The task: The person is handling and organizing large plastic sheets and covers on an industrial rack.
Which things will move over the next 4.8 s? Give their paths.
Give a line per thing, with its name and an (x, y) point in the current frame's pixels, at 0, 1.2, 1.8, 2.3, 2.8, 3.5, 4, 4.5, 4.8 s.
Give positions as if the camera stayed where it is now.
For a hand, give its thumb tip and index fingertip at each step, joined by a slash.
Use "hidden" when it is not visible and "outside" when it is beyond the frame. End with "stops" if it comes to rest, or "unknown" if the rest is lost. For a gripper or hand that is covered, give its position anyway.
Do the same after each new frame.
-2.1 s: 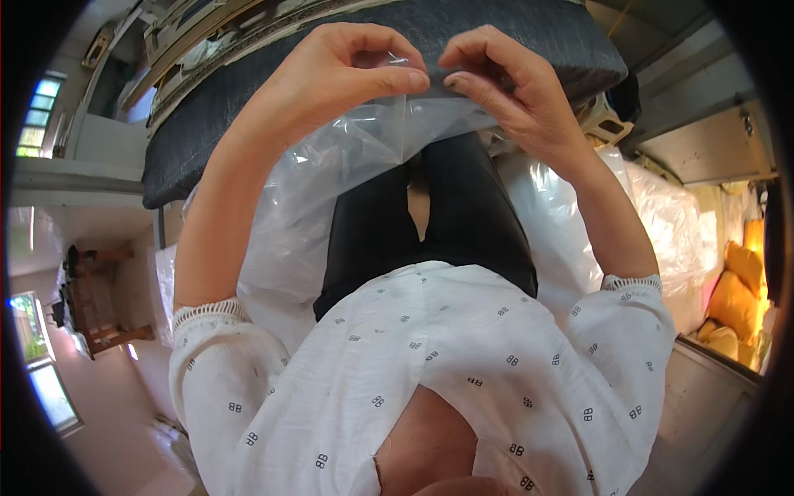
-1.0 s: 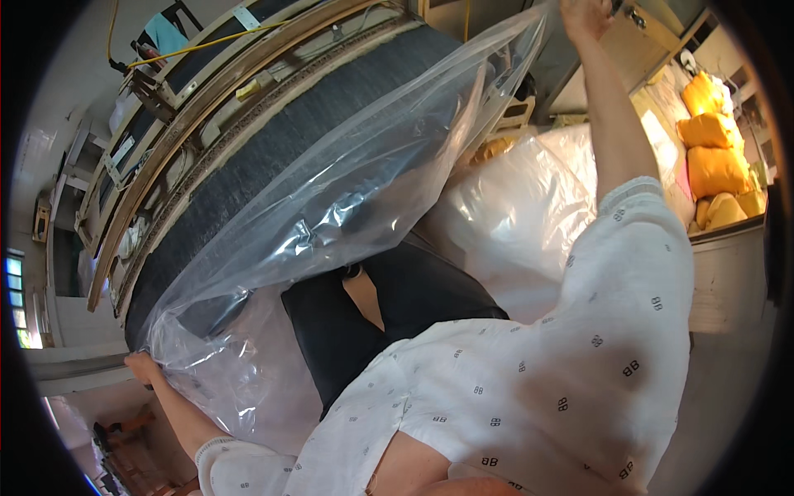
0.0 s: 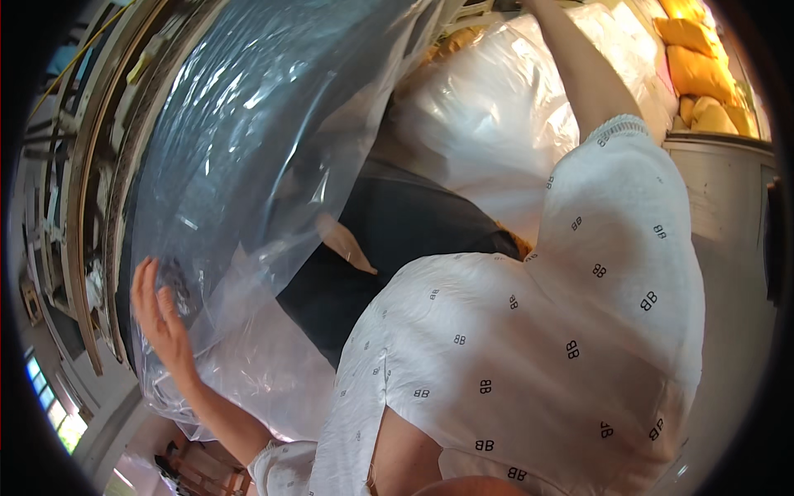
clear plastic sheet: (254, 155) (266, 101) (280, 45) (280, 45) (231, 160) (161, 292) stops
clear plastic sheet: (484, 118) (557, 135) (570, 140) (286, 342) (315, 337) (276, 356) (265, 360) (248, 342) (254, 340)
left hand: (160, 288)/(153, 263) (138, 152)/(133, 142) (541, 148)/(540, 150) (59, 385)/(45, 366) (287, 423)/(277, 416) (130, 357)/(129, 350) (142, 378)/(143, 379) (151, 391)/(150, 393) (154, 391)/(152, 391)
right hand: outside (654, 125)/(654, 122) (619, 90)/(618, 71) (399, 430)/(350, 410) (218, 295)/(181, 302) (215, 308)/(166, 304) (210, 268)/(223, 262) (194, 243)/(200, 218) (191, 245)/(195, 223)

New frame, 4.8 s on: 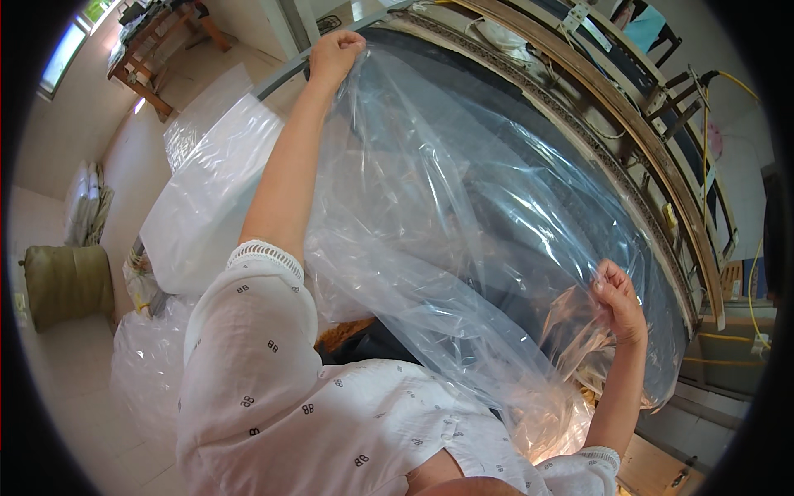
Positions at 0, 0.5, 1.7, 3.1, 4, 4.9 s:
clear plastic sheet: (540, 186) (540, 186) (590, 276) hidden hidden hidden
clear plastic sheet: (434, 248) (440, 296) (511, 308) (519, 260) (537, 262) (574, 348)
left hand: (360, 42)/(357, 38) (341, 31)/(335, 28) (263, 5)/(260, 6) (459, 31)/(454, 28) (413, 9)/(409, 21) (555, 176)/(556, 165)
right hand: (598, 286)/(602, 287) (530, 400)/(525, 399) (650, 337)/(660, 322) (695, 329)/(694, 331) (700, 334)/(698, 338) (676, 369)/(688, 371)

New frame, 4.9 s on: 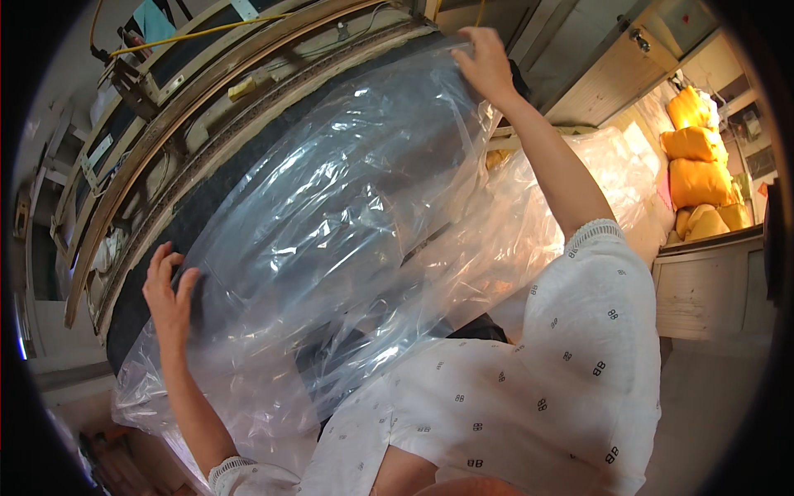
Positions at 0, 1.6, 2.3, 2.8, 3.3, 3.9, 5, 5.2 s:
clear plastic sheet: (354, 248) (341, 269) (320, 305) (291, 270) (281, 261) (286, 260) (235, 342) (234, 344)
left hand: (177, 271)/(172, 262) (146, 380)/(147, 382) (175, 411)/(177, 405) (114, 285)/(115, 283) (112, 281)/(115, 295) (115, 285)/(107, 290) (169, 420)/(151, 430) (206, 419)/(185, 421)
right hand: (456, 52)/(466, 32) (390, 82)/(394, 79) (357, 52)/(355, 53) (363, 40)/(366, 38) (363, 36)/(385, 29) (368, 32)/(384, 40) (365, 135)/(349, 121) (263, 342)/(246, 328)

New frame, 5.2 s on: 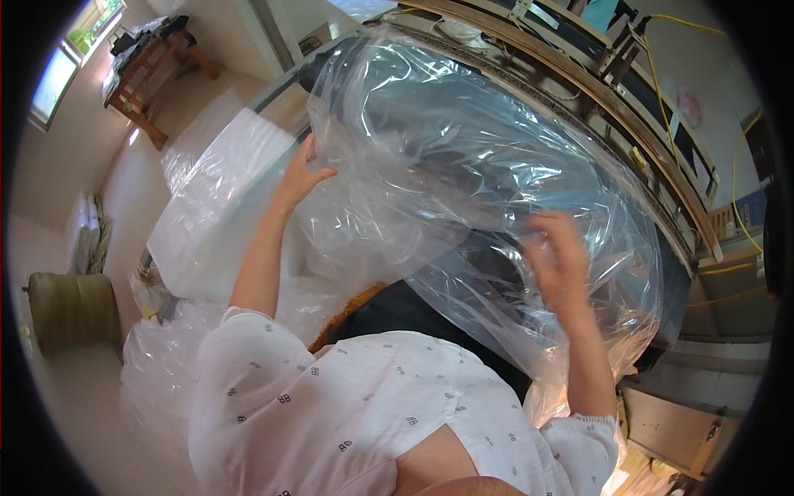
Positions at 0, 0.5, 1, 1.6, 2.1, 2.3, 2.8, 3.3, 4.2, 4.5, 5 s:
clear plastic sheet: (478, 205) (570, 222) (582, 277) (597, 315) (608, 314) (576, 286) (606, 310) (604, 300) (569, 263) (561, 243) (563, 236)
left hand: (328, 162)/(313, 135) (387, 208)/(413, 179) (526, 373)/(551, 368) (616, 234)/(626, 228) (626, 274)/(634, 255) (620, 232)/(633, 215) (633, 236)/(650, 234) (635, 240)/(647, 234) (605, 190)/(604, 200) (587, 140)/(577, 140) (591, 134)/(578, 132)
right hand: (528, 247)/(535, 229) (755, 244)/(756, 240) (621, 272)/(614, 245) (625, 337)/(633, 291) (703, 271)/(698, 229) (590, 309)/(587, 303) (647, 280)/(646, 277) (664, 248)/(674, 230) (666, 199)/(666, 201) (640, 189)/(639, 191) (643, 191)/(654, 199)

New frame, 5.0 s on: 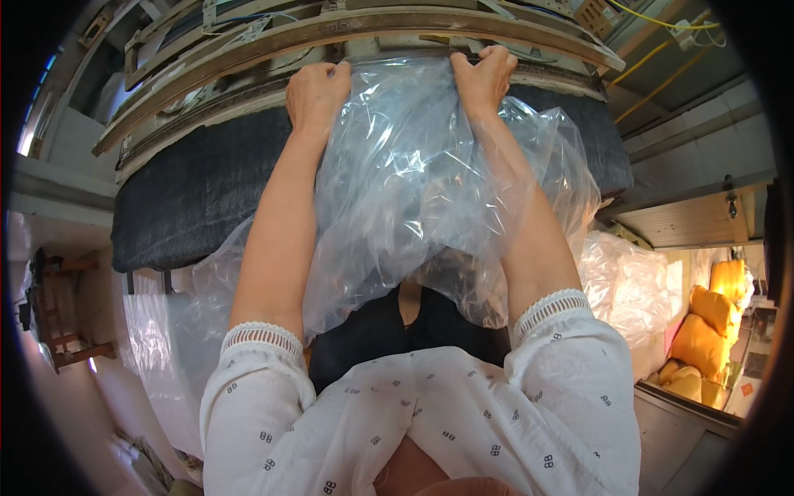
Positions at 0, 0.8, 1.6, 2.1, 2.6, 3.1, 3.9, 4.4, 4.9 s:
clear plastic sheet: (409, 186) (409, 183) (445, 331) (413, 418) (347, 429) (273, 449) (322, 343) (446, 314) (450, 236)
left hand: (346, 65)/(337, 72) (346, 64)/(338, 73) (501, 197)/(511, 138) (427, 331)/(445, 301) (310, 383)/(310, 376) (185, 379)/(152, 389) unknown
right hand: (463, 58)/(485, 55) (492, 48)/(496, 60) (506, 243)/(500, 226) (481, 349)/(459, 348) (429, 346)/(372, 365) (362, 332)/(261, 380) (508, 418)/(501, 412) (655, 363)/(658, 360) (622, 155)/(623, 138)

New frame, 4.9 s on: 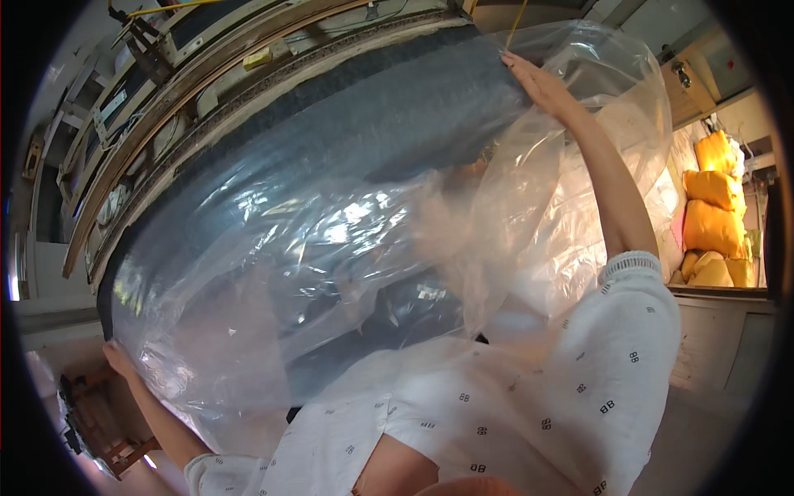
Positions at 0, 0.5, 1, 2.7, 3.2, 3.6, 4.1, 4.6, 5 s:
clear plastic sheet: (360, 229) (305, 268) (292, 243) (402, 213) (343, 234) (329, 253) (326, 253) (311, 260) (314, 276)
left hand: (110, 339)/(109, 342) (98, 295)/(97, 296) (97, 285)/(100, 286) (104, 263)/(108, 261) (98, 312)/(98, 312) (101, 321)/(100, 323) (102, 325)/(102, 327) (96, 358)/(97, 353) (119, 400)/(117, 394)
right hand: (512, 69)/(510, 52) (501, 40)/(517, 47) (260, 380)/(243, 354) unknown

